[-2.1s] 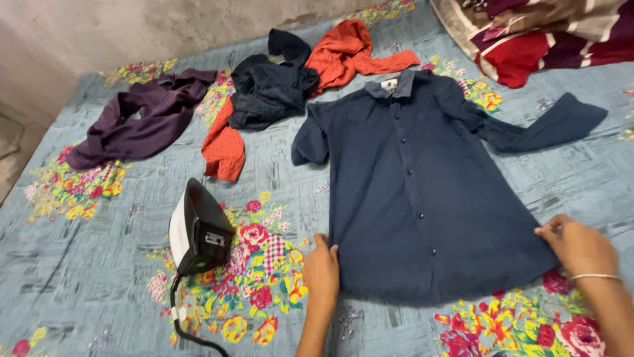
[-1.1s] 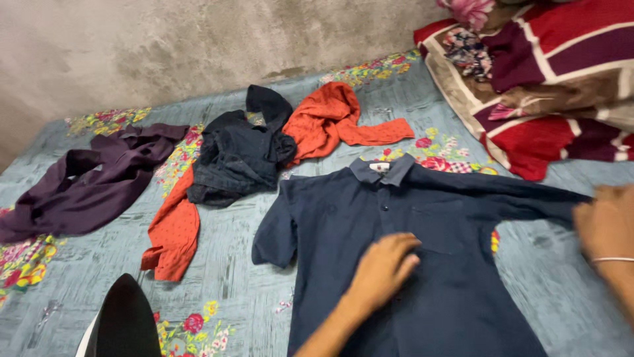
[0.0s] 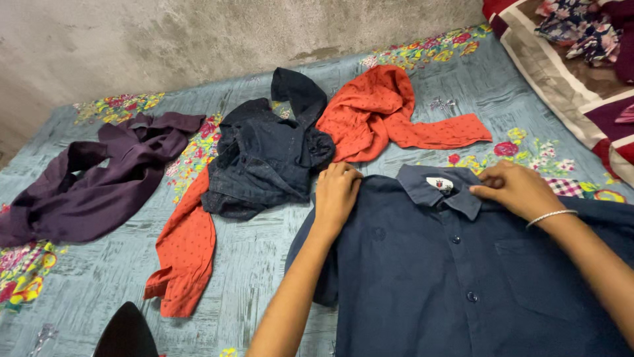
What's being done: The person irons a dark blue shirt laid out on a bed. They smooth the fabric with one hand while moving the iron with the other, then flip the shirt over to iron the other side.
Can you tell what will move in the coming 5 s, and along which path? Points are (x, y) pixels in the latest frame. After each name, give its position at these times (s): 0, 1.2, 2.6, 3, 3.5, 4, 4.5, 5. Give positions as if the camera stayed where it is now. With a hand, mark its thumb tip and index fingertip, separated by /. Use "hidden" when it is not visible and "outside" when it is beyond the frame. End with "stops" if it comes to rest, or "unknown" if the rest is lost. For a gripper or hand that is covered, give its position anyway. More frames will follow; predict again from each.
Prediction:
dark blue button-up shirt: (475, 312) (485, 335) outside outside (490, 355) (487, 352) outside outside
left hand: (359, 179)/(359, 177) (274, 237)/(272, 220) outside outside outside outside outside outside
right hand: (478, 184)/(486, 175) (347, 267)/(366, 235) outside outside outside outside outside outside

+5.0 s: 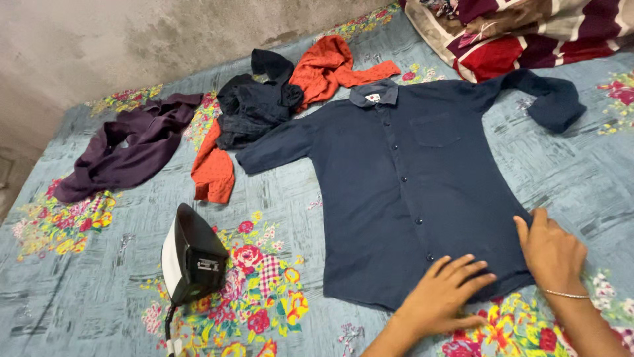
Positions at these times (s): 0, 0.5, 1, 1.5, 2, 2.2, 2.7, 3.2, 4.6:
dark blue button-up shirt: (404, 178) (401, 183) (390, 180) stops
black and white electric iron: (192, 258) (192, 258) (192, 258) (192, 258) (192, 258) (187, 233) (216, 219) (345, 194) (503, 246)
left hand: (482, 322)/(483, 279) (451, 327)/(446, 313) (385, 277)/(372, 239) (326, 241)/(311, 233) (286, 254)/(281, 245) (196, 248)/(189, 239) (177, 233)/(188, 230) (301, 184)/(333, 189) (428, 261)/(420, 233)
right hand: (517, 220)/(539, 226) (536, 236)/(561, 238) (373, 232)/(377, 205) (355, 240)/(361, 220) (323, 274)/(324, 253) (242, 264)/(241, 251) (171, 242)/(174, 221) (317, 182)/(324, 191) (473, 224)/(474, 195)

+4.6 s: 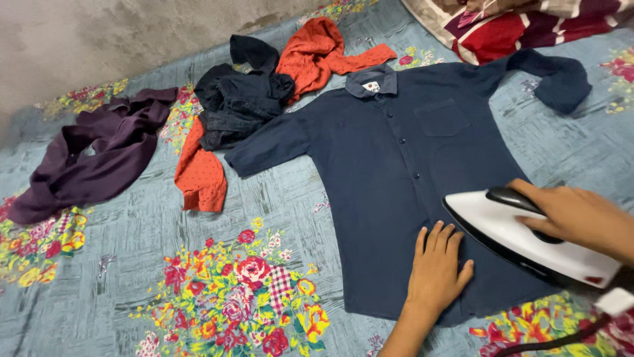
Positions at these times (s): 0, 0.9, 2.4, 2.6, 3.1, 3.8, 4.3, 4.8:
black and white electric iron: (530, 236) (479, 192) (546, 258) (473, 227) (399, 191) (390, 217) (385, 235) (391, 268)
left hand: (471, 264)/(459, 234) (445, 222)/(426, 195) (451, 292)/(442, 260) (383, 247)/(363, 225) (377, 247)/(345, 227) (360, 251)/(341, 231) (352, 270)/(336, 256) (349, 277)/(340, 274)
right hand: (516, 220)/(511, 189) (456, 169)/(477, 152) (525, 242)/(533, 214) (461, 208)/(468, 174) (377, 165)/(381, 139) (365, 197)/(362, 168) (362, 217)/(359, 186) (365, 249)/(364, 215)

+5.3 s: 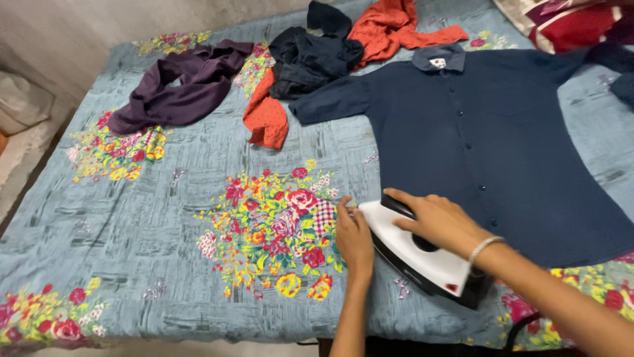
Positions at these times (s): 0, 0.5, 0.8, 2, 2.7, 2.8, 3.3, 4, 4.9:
black and white electric iron: (421, 248) (566, 200) (564, 210) (553, 175) (534, 130) (537, 118) (491, 78) (518, 70) (520, 60)
left hand: (356, 209)/(350, 198) (478, 222)/(467, 188) (482, 238)/(467, 194) (486, 204)/(481, 184) (470, 148)/(459, 128) (466, 132)/(455, 116) (462, 107)/(450, 90) (467, 60)/(463, 43) (471, 56)/(468, 39)
right hand: (400, 221)/(393, 189) (550, 193)/(553, 166) (553, 199)/(558, 178) (534, 161)/(537, 141) (514, 117)/(521, 99) (518, 101)/(532, 88) (476, 59)/(496, 43) (499, 51)/(519, 37) (505, 42)/(527, 26)

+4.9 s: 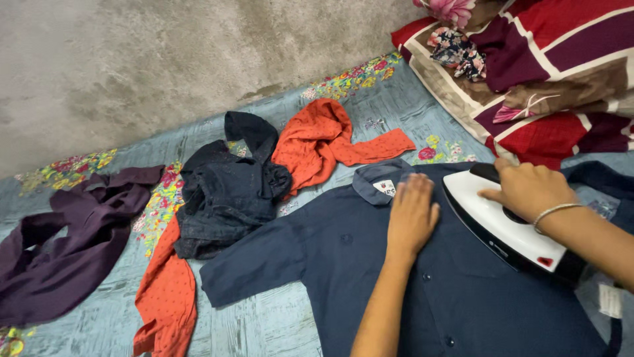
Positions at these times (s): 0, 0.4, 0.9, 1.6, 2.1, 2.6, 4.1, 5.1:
black and white electric iron: (505, 220) (515, 233) (543, 248) (592, 353) outside (373, 275) (332, 252) outside
left hand: (437, 209)/(428, 185) (458, 230)/(444, 203) (483, 276)/(462, 239) outside/(482, 326) outside/(447, 326) (317, 302)/(304, 270) (302, 295)/(292, 270) outside
right hand: (479, 194)/(503, 172) (492, 200)/(519, 177) (524, 214)/(556, 195) (570, 306)/(614, 292) (580, 344)/(624, 326) (354, 241)/(379, 224) (313, 229)/(332, 209) (346, 334)/(366, 299)

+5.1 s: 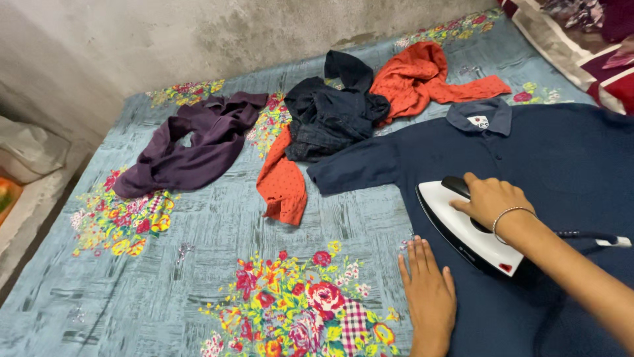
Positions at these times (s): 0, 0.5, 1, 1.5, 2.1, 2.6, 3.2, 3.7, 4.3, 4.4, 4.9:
black and white electric iron: (471, 226) (471, 245) (481, 319) (531, 281) outside outside outside outside outside outside outside
left hand: (446, 268)/(422, 242) (435, 273)/(421, 247) (413, 290)/(409, 273) (452, 338)/(431, 333) (436, 354)/(416, 337) (516, 333)/(499, 304) outside/(573, 321) outside/(573, 322) (587, 320)/(562, 275) (586, 320)/(561, 275) (589, 324)/(563, 279)
right hand: (453, 202)/(470, 182) (447, 219)/(462, 196) (461, 289)/(477, 262) (504, 249)/(535, 228) (481, 327)/(496, 293) outside outside outside (627, 260)/outside outside outside

